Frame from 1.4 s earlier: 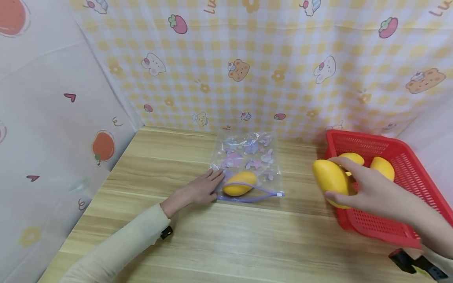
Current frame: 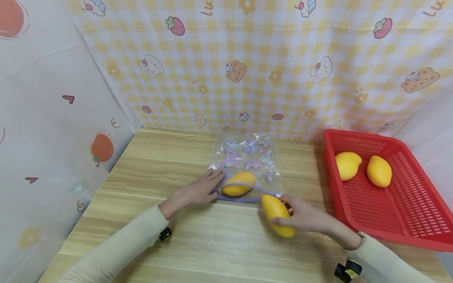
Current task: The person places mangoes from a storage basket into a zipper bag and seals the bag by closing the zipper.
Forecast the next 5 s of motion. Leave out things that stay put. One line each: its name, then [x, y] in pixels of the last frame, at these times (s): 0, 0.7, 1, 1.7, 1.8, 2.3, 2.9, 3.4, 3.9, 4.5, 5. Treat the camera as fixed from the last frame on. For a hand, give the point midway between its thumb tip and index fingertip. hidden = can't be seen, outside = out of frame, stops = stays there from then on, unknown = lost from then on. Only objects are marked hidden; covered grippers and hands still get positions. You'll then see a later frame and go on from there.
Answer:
small yellow mango: [277, 216] [268, 217] [261, 215] [248, 210] [248, 210] [248, 208] [249, 207] [250, 207] [249, 204] [250, 198] [253, 195]
right hand: [270, 215] [261, 209] [254, 212] [241, 207] [241, 207] [241, 210] [242, 208] [246, 212] [245, 214] [245, 209] [250, 209]

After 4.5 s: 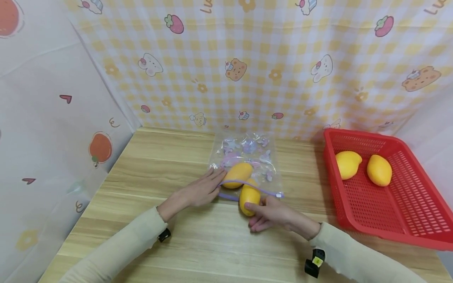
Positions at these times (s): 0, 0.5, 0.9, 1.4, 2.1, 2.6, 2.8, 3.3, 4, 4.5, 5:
small yellow mango: [250, 197] [253, 194] [250, 193] [251, 193] [250, 192] [250, 192] [251, 191] [256, 185] [257, 184] [258, 182] [260, 179]
right hand: [245, 209] [250, 209] [252, 212] [249, 217] [241, 219] [237, 217] [238, 216] [244, 212] [242, 212] [242, 208] [245, 203]

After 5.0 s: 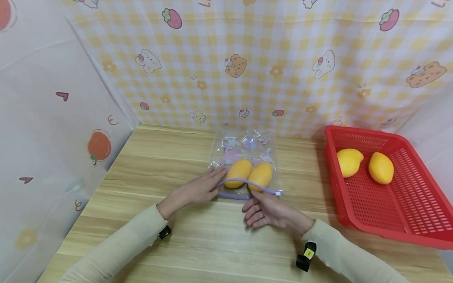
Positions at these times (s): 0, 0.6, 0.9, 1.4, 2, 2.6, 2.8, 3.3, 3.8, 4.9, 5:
right hand: [245, 202] [246, 205] [249, 210] [259, 215] [290, 194] [343, 161] [356, 156] [373, 152] [364, 153] [343, 157] [341, 160]

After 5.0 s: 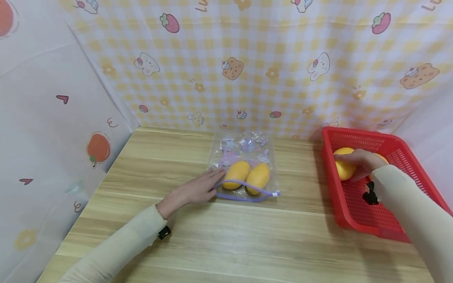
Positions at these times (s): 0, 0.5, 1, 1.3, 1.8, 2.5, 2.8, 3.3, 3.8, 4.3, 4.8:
large yellow mango: [345, 164] [349, 162] [358, 150] [363, 152] [363, 153] [357, 157] [355, 157] [346, 154] [337, 153] [334, 153] [329, 152]
right hand: [338, 160] [343, 160] [356, 148] [361, 150] [362, 152] [356, 156] [355, 158] [346, 157] [338, 155] [334, 154] [330, 153]

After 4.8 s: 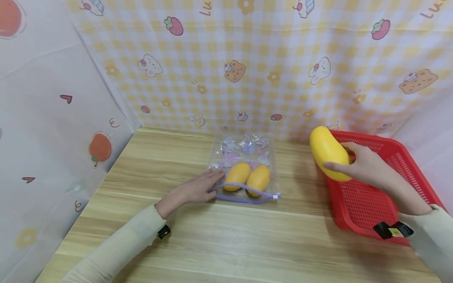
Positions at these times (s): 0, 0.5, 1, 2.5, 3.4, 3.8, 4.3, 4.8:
large yellow mango: [330, 154] [315, 154] [303, 161] [257, 220] [246, 214] [244, 212] [242, 210] [242, 209]
right hand: [330, 156] [315, 156] [302, 163] [253, 222] [242, 217] [240, 213] [240, 208] [241, 207]

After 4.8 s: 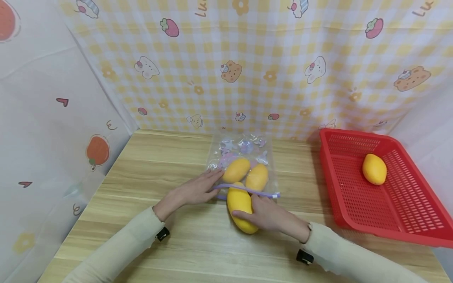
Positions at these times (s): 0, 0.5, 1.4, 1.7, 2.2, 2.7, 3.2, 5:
large yellow mango: [241, 208] [242, 208] [241, 204] [240, 202] [240, 201] [240, 200] [239, 196] [236, 189]
small yellow mango: [236, 171] [236, 171] [238, 167] [239, 166] [239, 165] [239, 164] [240, 163] [242, 159]
right hand: [240, 207] [247, 229] [248, 232] [246, 230] [246, 228] [247, 219] [245, 211] [240, 195]

